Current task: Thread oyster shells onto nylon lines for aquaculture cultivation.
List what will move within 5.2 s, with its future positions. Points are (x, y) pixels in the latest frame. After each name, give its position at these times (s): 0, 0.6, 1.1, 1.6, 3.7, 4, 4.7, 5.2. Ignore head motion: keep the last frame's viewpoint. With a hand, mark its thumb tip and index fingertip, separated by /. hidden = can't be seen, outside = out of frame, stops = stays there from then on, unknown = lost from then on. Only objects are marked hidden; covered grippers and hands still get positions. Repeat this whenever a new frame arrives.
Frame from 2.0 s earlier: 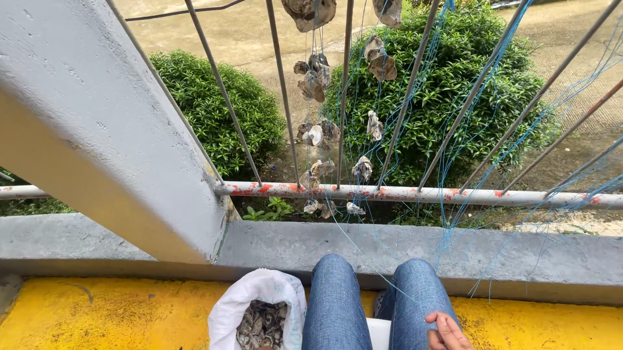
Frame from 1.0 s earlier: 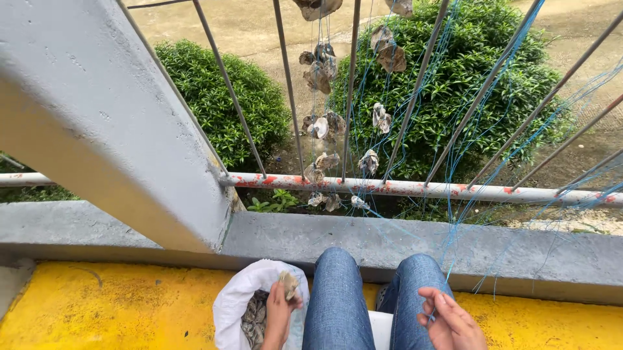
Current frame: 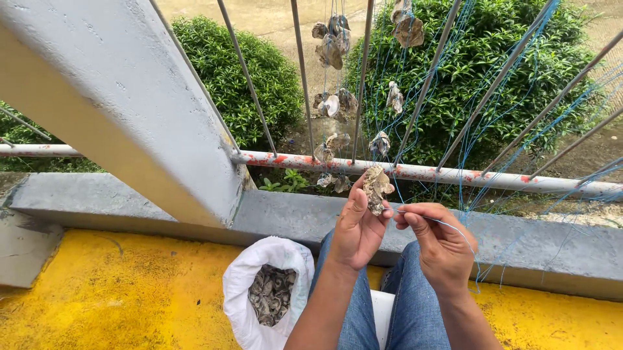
elongated tan oyster shell: (377, 188) (381, 217) (373, 249) (379, 262) (399, 60) (392, 62) (395, 56) (398, 61)
blue nylon line: (399, 199) (401, 205) (402, 217) (396, 221) hidden (468, 160) (415, 42) (424, 59)
left hand: (355, 192)/(371, 171) (384, 231)/(376, 188) (381, 264)/(370, 242) (377, 274)/(383, 246) (407, 60)/(401, 49) (403, 61)/(395, 54) (407, 56)/(407, 55) (403, 57)/(404, 55)
right hand: (411, 217)/(408, 207) (402, 223)/(398, 218) (399, 245)/(395, 242) (403, 251)/(400, 256) unknown

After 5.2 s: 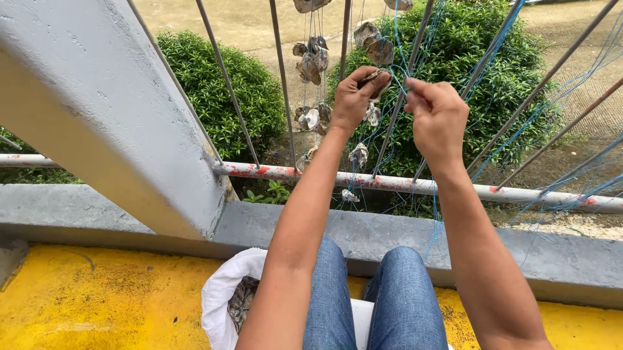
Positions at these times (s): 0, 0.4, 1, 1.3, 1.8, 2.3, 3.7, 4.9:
elongated tan oyster shell: (378, 81) (374, 80) (378, 80) (376, 82) (387, 87) (386, 91) (367, 85) (367, 85)
blue nylon line: (401, 80) (366, 181) (380, 205) (390, 203) (385, 209) (381, 213) (379, 216) (388, 216)
left hand: (382, 77)/(384, 75) (381, 75)/(383, 75) (382, 72)/(384, 69) (384, 71)/(388, 70) (397, 84)/(400, 74) (396, 72)/(397, 77) (309, 176)/(304, 164) unknown
right hand: (405, 99)/(403, 85) (379, 272)/(370, 265) (407, 305)/(398, 308) (407, 285)/(403, 278) (377, 278)/(382, 263) (374, 280)/(376, 269) (379, 275)/(372, 272) (384, 288)/(378, 287)

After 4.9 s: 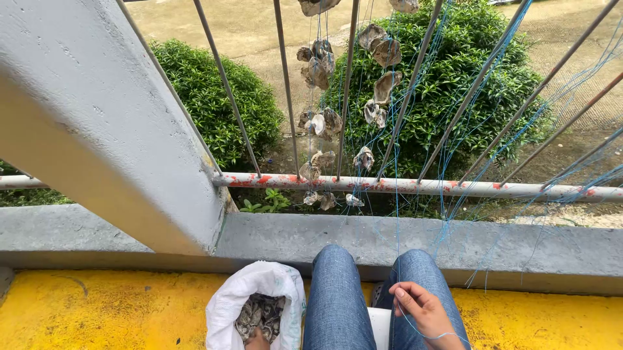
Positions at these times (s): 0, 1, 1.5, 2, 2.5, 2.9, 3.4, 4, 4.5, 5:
round grey oyster shell: hidden hidden (278, 281) (371, 234) (352, 199) (362, 230) (375, 242) (397, 258) (384, 263) (389, 257)
blue nylon line: (397, 219) (393, 217) (386, 211) (364, 207) (442, 229) (453, 174) (465, 187) (458, 210) (442, 215) (435, 221)
right hand: (398, 293)/(391, 293) (396, 284)/(388, 285) (402, 263)/(394, 261) (387, 273)/(377, 275) (493, 313)/(482, 313) (465, 245)/(459, 233) (411, 248)/(415, 234) (400, 244)/(400, 232) (412, 261)/(412, 261) (438, 307)/(434, 297)

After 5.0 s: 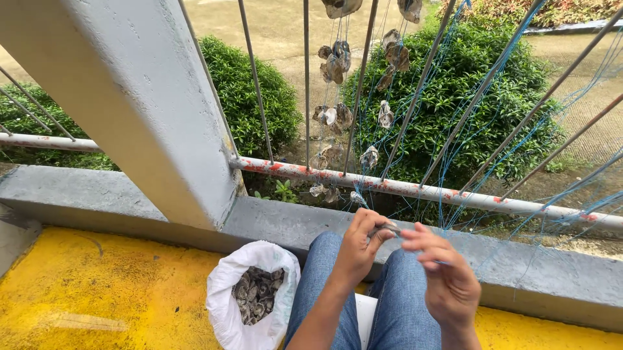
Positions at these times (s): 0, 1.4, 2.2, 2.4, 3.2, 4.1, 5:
round grey oyster shell: (384, 229) (380, 165) (377, 169) (377, 167) (377, 173) (375, 174) (365, 139)
blue nylon line: (423, 190) (432, 118) (392, 138) (393, 143) (385, 215) (383, 212) (403, 217)
left hand: (392, 231)/(388, 222) (377, 165)/(377, 158) (384, 169)/(382, 159) (383, 165)/(381, 157) (381, 168)/(382, 162) (379, 164)/(377, 159) (274, 278)/(273, 281)
right hand: (418, 262)/(416, 253) (452, 175)/(444, 170) (386, 141)/(389, 136) (390, 147)/(392, 137) (402, 264)/(393, 266) (381, 249)/(375, 248) (402, 289)/(394, 283)

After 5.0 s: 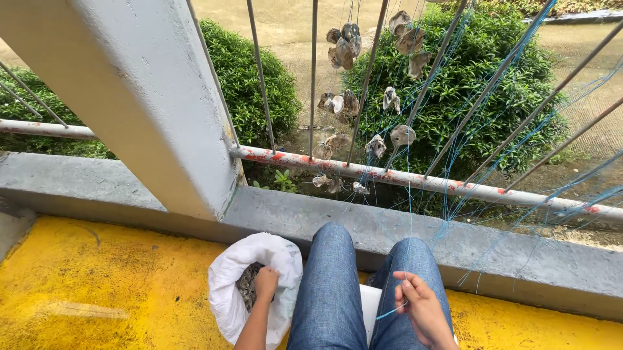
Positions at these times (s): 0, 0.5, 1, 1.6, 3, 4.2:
white cupped oyster shell: hidden hidden hidden (267, 269) (364, 211) (373, 214)
blue nylon line: (409, 209) (391, 203) (413, 203) (399, 201) (430, 189) (421, 189)
left hand: (276, 268)/(274, 271) (271, 303)/(263, 298) (257, 308)/(251, 306) (268, 270)/(266, 262) (347, 212)/(369, 200) (360, 216)/(377, 204)
right hand: (406, 281)/(397, 275) (417, 277)/(406, 270) (417, 278)/(408, 272) (423, 274)/(412, 277) (424, 228)/(426, 222) (410, 224)/(408, 219)

